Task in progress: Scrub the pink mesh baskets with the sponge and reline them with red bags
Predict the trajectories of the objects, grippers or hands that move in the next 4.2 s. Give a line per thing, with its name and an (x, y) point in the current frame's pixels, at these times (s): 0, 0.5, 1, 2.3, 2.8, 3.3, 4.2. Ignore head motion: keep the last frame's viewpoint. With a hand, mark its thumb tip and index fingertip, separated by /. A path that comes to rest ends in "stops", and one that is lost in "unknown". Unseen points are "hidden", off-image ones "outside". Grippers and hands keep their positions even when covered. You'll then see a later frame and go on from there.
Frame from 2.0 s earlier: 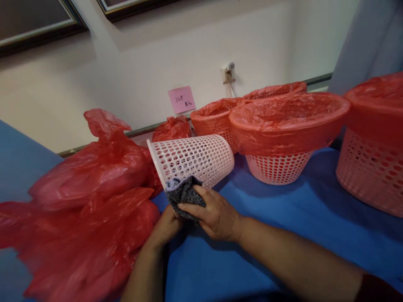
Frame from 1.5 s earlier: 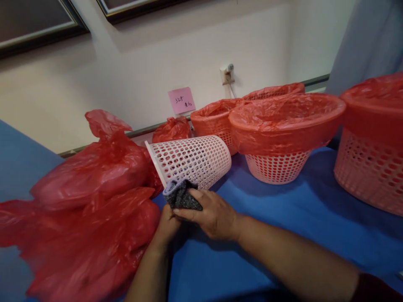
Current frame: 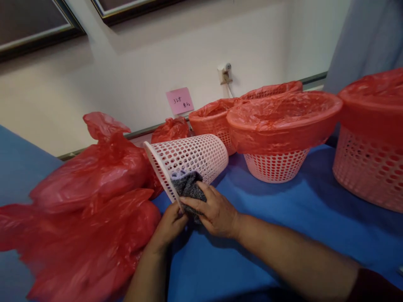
unlined pale pink mesh basket: (186, 164) (189, 164) hidden (187, 168) (185, 168) (173, 169) (183, 172)
gray scrubbing sponge cloth: (189, 190) (181, 196) (186, 189) (184, 190) (175, 202) (175, 211) (242, 187)
right hand: (200, 209)/(182, 197) (200, 207)/(181, 198) (201, 205)/(186, 192) (201, 206)/(183, 198) (191, 222)/(171, 218) (191, 226)/(173, 213) (246, 196)/(236, 171)

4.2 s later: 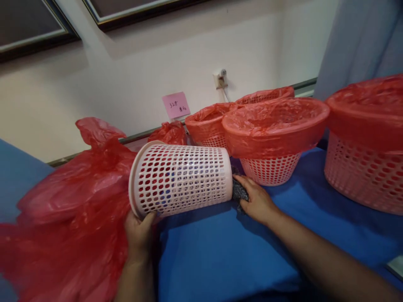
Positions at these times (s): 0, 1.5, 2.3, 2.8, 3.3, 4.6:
unlined pale pink mesh basket: (180, 178) (182, 172) (180, 169) (180, 168) (180, 169) (177, 170)
gray scrubbing sponge cloth: (239, 191) (230, 194) (225, 202) (228, 191) (228, 185) (223, 175)
left hand: (157, 207)/(149, 200) (209, 191)/(201, 165) (206, 192)/(198, 166) stops
right hand: (244, 200)/(233, 176) (237, 206)/(229, 179) (227, 201)/(220, 190) (231, 196)/(226, 180) (228, 192)/(227, 174) (224, 184)/(223, 164)

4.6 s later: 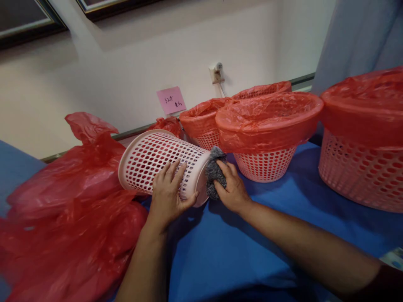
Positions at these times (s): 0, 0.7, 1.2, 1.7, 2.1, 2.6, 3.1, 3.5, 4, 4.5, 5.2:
unlined pale pink mesh basket: (167, 167) (168, 166) (169, 166) (169, 166) (169, 165) (170, 165) (168, 165) (173, 160) (174, 169) (174, 181) (177, 173)
gray scrubbing sponge cloth: (215, 172) (216, 200) (214, 216) (227, 192) (220, 173) (215, 203) (211, 197) (214, 198) (224, 174) (225, 180) (220, 202)
left hand: (195, 191)/(187, 165) (195, 190)/(187, 165) (195, 190)/(187, 164) (195, 190)/(187, 165) (195, 190)/(187, 165) (195, 190)/(187, 165) (178, 178)/(171, 159) (137, 168)/(135, 171) (125, 166)/(131, 178) (126, 159)/(128, 175) (202, 159)/(204, 154)
right hand: (216, 181)/(215, 161) (213, 203)/(210, 194) (211, 211)/(206, 206) (219, 186)/(219, 191) (218, 178)/(217, 163) (217, 201)/(210, 189) (218, 208)/(204, 196) (219, 204)/(206, 192) (224, 187)/(224, 167) (226, 196)/(223, 176) (221, 203)/(219, 187)

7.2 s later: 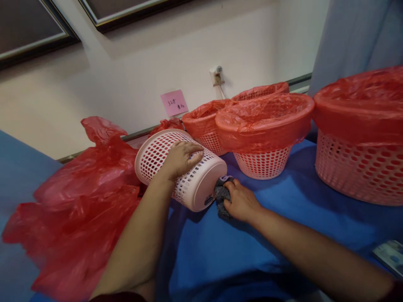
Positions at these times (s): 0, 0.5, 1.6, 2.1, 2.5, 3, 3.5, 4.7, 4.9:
gray scrubbing sponge cloth: (222, 196) (226, 193) (229, 187) (217, 180) (220, 176) (212, 194) (226, 179) (202, 220) (225, 192)
right hand: (226, 200)/(223, 188) (228, 194)/(226, 183) (232, 188)/(229, 178) (219, 187)/(216, 173) (222, 180)/(222, 167) (220, 201)/(211, 194) (225, 177)/(224, 170) (214, 217)/(206, 214) (227, 197)/(219, 192)

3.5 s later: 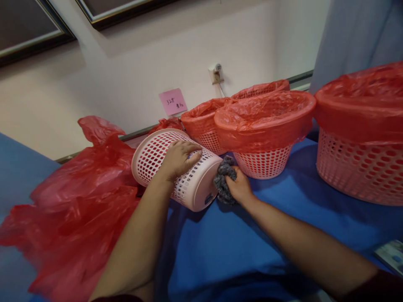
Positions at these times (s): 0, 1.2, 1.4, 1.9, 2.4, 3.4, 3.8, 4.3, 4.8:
unlined pale pink mesh basket: (178, 169) (179, 168) (179, 169) (178, 170) (180, 170) (192, 171) (191, 174) (191, 174) (187, 172)
gray scrubbing sponge cloth: (225, 180) (200, 221) (224, 193) (202, 207) (224, 204) (210, 202) (207, 203) (188, 216) (201, 200)
left hand: (202, 153)/(203, 151) (202, 152)/(204, 150) (201, 153)/(204, 151) (202, 154)/(203, 150) (154, 141)/(151, 144) (195, 226)/(205, 224) (179, 226)/(174, 234) (170, 212)/(171, 220) (192, 211)/(192, 209)
right hand: (224, 178)/(223, 170) (213, 219)/(204, 215) (226, 198)/(218, 192) (216, 213)/(201, 204) (228, 203)/(213, 195) (219, 208)/(209, 193) (216, 212)/(207, 198) (205, 221)/(190, 209) (209, 212)/(198, 199)

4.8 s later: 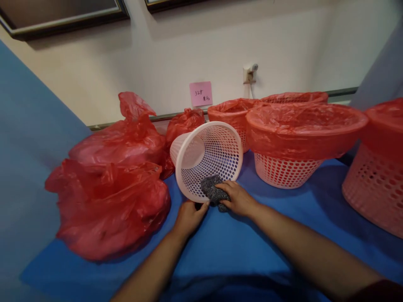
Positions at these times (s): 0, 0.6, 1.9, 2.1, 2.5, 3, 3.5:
unlined pale pink mesh basket: (207, 161) (211, 156) stops
gray scrubbing sponge cloth: (215, 190) (207, 195) (231, 172) (213, 193) (230, 173) (231, 171) (228, 175)
left hand: (207, 199)/(206, 197) (199, 191)/(192, 189) (193, 187)/(192, 190) (211, 198)/(211, 195) (196, 188)/(195, 190) (200, 189)/(198, 191) (201, 190)/(200, 191)
right hand: (220, 203)/(212, 188) (219, 205)/(208, 188) (240, 183)/(229, 174) (223, 202)/(211, 187) (239, 185)/(228, 175) (239, 184)/(228, 175) (237, 187)/(227, 176)

